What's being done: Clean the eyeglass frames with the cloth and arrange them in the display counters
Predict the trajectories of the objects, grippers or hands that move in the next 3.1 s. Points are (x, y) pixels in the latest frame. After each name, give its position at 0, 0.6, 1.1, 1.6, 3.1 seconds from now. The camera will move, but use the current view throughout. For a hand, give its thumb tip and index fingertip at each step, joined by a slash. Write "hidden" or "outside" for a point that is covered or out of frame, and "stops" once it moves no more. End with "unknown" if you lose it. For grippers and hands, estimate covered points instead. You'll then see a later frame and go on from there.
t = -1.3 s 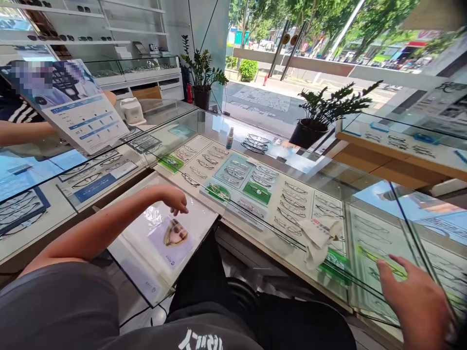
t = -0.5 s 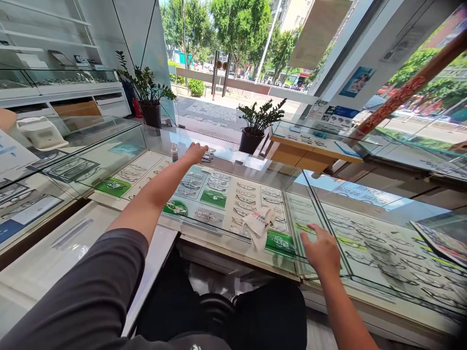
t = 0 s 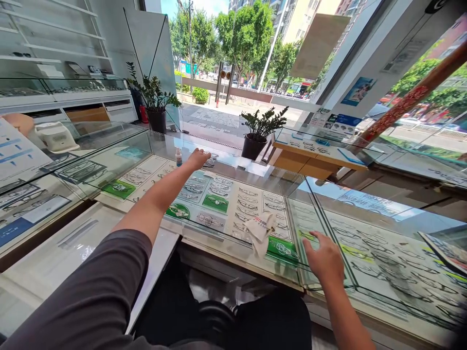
thin dark-rimmed eyeglasses: (209, 161) (176, 190) (156, 186) (155, 185) hidden
left hand: (203, 163)/(209, 159) (166, 187)/(178, 185) (144, 184)/(158, 183) (150, 185)/(145, 186) unknown

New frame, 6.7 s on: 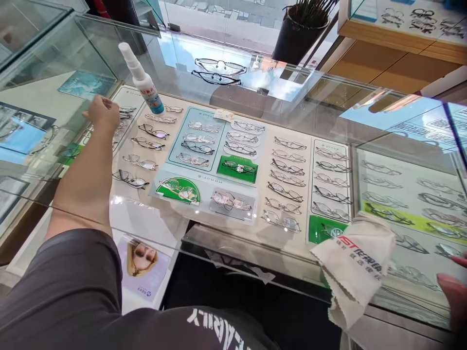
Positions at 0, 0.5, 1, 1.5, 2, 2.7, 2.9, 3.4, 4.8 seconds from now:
thin dark-rimmed eyeglasses: (219, 68) (219, 68) (219, 68) (219, 68) (219, 68) (219, 68) (220, 67) (188, 167) (112, 233)
left hand: (114, 106)/(111, 108) (123, 190)/(115, 193) (211, 125)/(206, 136) (207, 1)/(217, 23) (211, 10)/(212, 33) outside/(218, 34) outside/(216, 31) unknown

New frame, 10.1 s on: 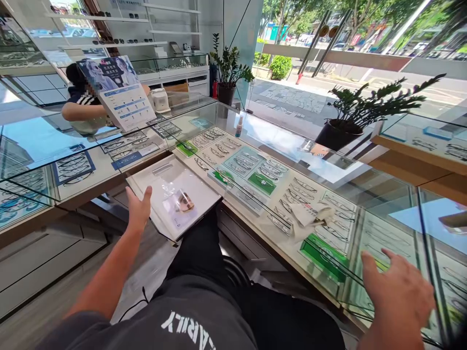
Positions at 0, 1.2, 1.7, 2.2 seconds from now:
display counter door with poster: (174, 196) (194, 173) (196, 170) (196, 170)
white cleaning cloth: (309, 218) (295, 220) (304, 228) (302, 237)
left hand: (150, 188)/(126, 184) (205, 154)/(185, 152) (209, 157)/(188, 146) (244, 126)/(235, 120)
right hand: (368, 250)/(382, 250) (298, 218)/(303, 206) (317, 223)/(312, 216) (310, 221)/(310, 231)

